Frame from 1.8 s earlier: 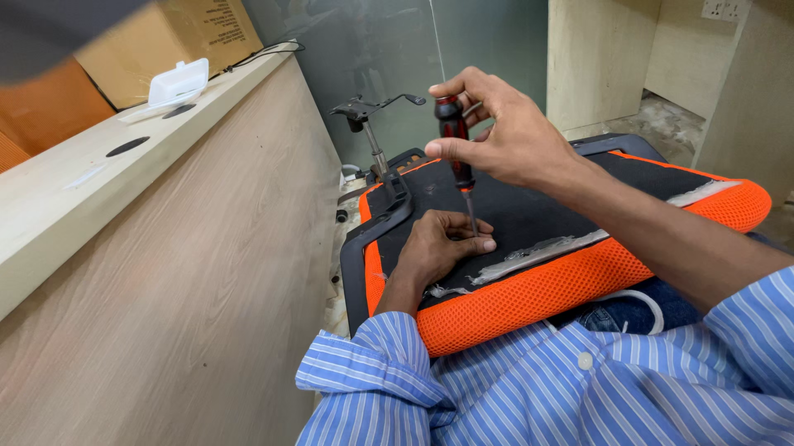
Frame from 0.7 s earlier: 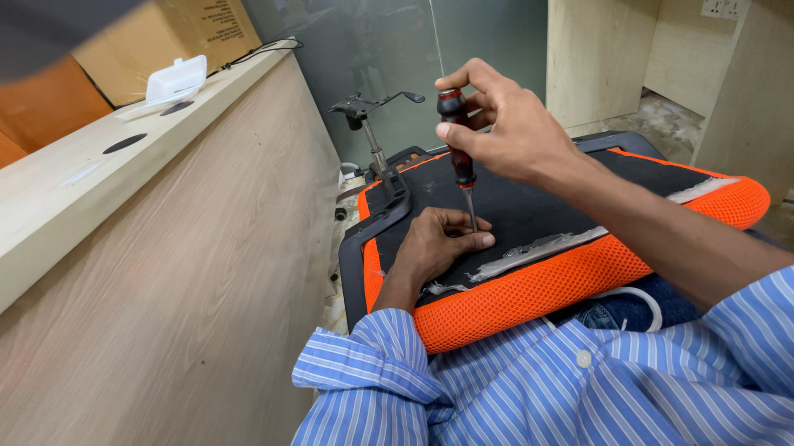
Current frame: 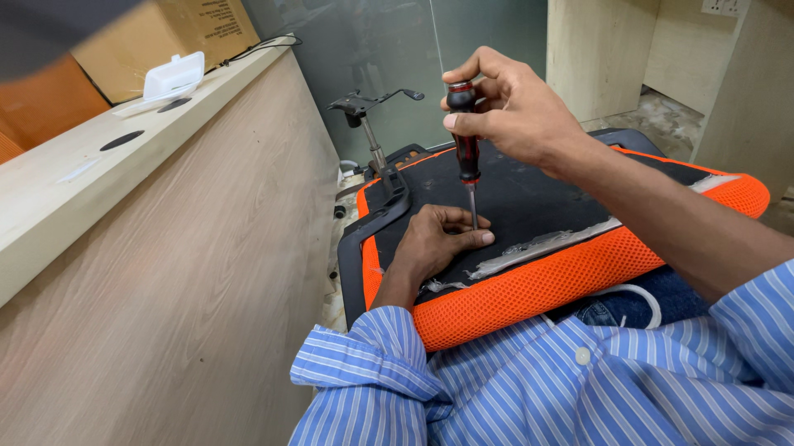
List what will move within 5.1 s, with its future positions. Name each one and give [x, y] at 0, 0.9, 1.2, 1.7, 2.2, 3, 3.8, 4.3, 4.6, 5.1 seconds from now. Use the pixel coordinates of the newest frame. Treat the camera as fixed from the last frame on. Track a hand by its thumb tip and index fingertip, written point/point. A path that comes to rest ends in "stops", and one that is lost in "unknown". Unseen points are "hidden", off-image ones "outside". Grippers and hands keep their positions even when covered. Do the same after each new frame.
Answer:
right hand: [442, 120]/[444, 85] [446, 135]/[450, 83] [449, 134]/[466, 85] [442, 123]/[442, 86] [436, 126]/[455, 86] [430, 137]/[444, 92] [436, 128]/[458, 84] [439, 141]/[457, 91] [430, 143]/[447, 91] [448, 144]/[454, 97]

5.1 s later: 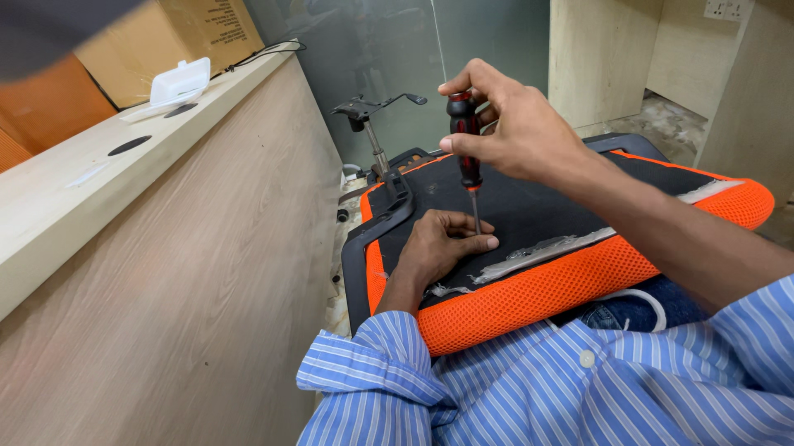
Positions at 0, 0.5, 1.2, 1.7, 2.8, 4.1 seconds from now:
right hand: [450, 148]/[456, 100] [444, 143]/[435, 105] [450, 152]/[476, 96] [445, 146]/[443, 100] [441, 140]/[439, 102] [434, 141]/[438, 102]

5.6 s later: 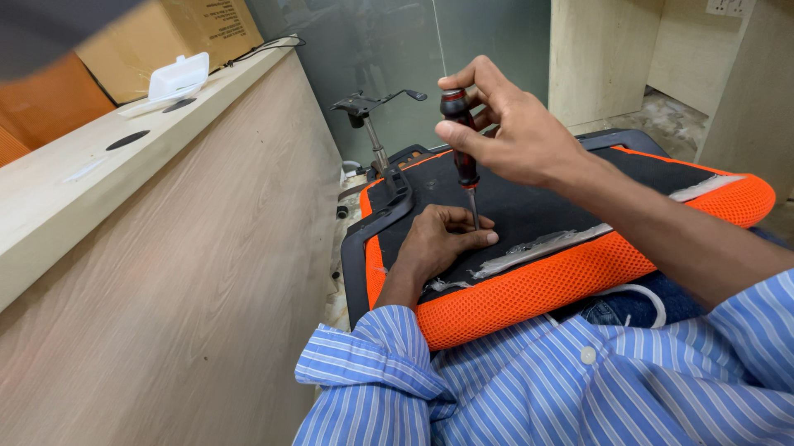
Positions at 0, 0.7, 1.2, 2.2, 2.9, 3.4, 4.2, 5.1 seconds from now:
right hand: [440, 132]/[449, 90] [450, 129]/[452, 87] [441, 135]/[441, 97] [448, 138]/[455, 98] [446, 129]/[469, 92] [455, 129]/[471, 96] [450, 133]/[461, 93] [446, 126]/[444, 90]

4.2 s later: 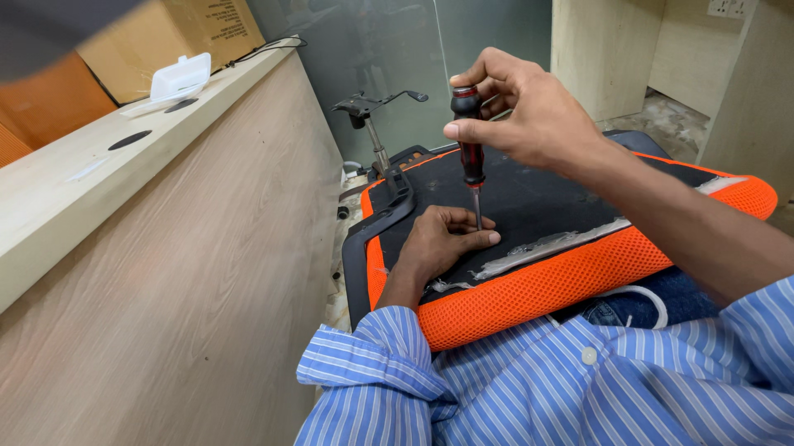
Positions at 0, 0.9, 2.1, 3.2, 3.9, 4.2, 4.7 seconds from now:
left hand: [497, 242]/[489, 227] [493, 242]/[488, 226] [497, 242]/[490, 228] [494, 240]/[489, 227] [495, 243]/[489, 228] [496, 241]/[490, 227] [484, 223]/[493, 218]
right hand: [451, 133]/[462, 93] [447, 126]/[445, 89] [447, 126]/[441, 93] [452, 121]/[457, 84] [431, 134]/[454, 97] [439, 124]/[450, 94] [448, 129]/[464, 99]

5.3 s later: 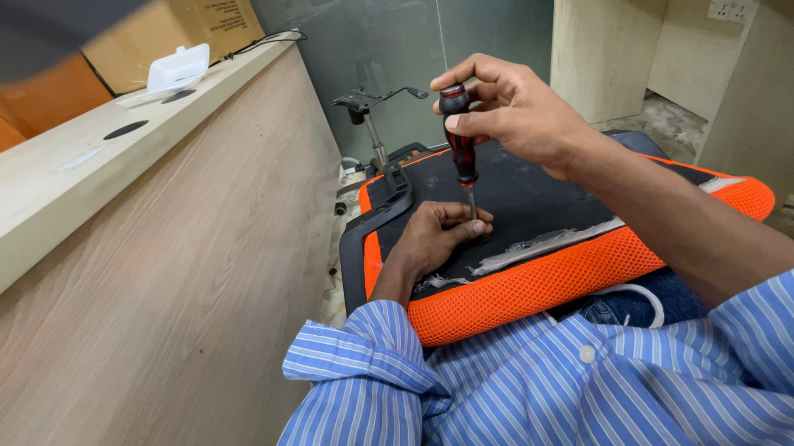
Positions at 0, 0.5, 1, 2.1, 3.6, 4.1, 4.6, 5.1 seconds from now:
left hand: [482, 229]/[488, 221] [488, 229]/[486, 225] [481, 205]/[494, 199] [481, 213]/[489, 203] [479, 214]/[482, 204] [481, 211]/[488, 203] [485, 214]/[488, 207] [487, 216]/[491, 212]
right hand: [444, 122]/[433, 91] [450, 124]/[448, 87] [440, 125]/[454, 89] [443, 135]/[464, 80] [442, 134]/[440, 87] [442, 144]/[464, 87] [446, 134]/[454, 87] [432, 142]/[428, 92]

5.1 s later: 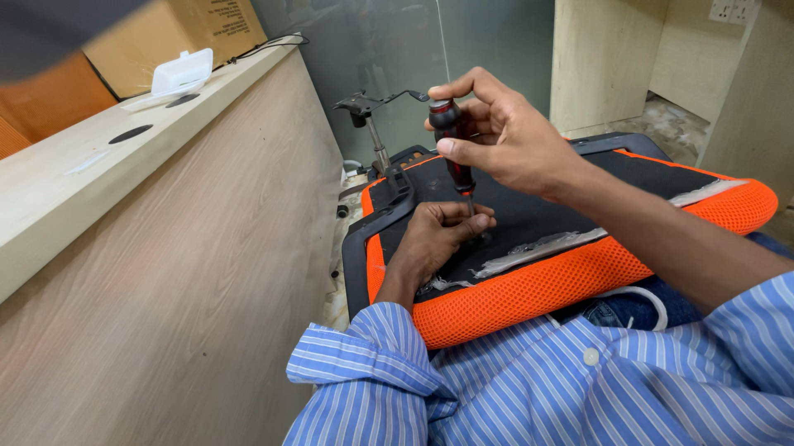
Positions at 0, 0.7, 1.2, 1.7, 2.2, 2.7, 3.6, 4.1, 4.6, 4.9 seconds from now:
red and black screwdriver: [459, 167] [469, 159] [475, 156] [466, 162] [468, 160] [481, 159] [474, 160] stops
left hand: [487, 219]/[491, 215] [495, 222]/[496, 218] [497, 241]/[492, 228] [493, 235]/[494, 224] [492, 234]/[495, 225] [491, 237]/[490, 228] [484, 220]/[494, 209] [484, 226]/[484, 218] stops
right hand: [433, 148]/[429, 97] [447, 139]/[450, 81] [457, 126]/[462, 69] [447, 143]/[446, 90] [446, 140]/[458, 90] [457, 136]/[487, 89] [455, 131]/[468, 92] [453, 132]/[454, 90] [449, 129]/[449, 93] [444, 128]/[457, 93]

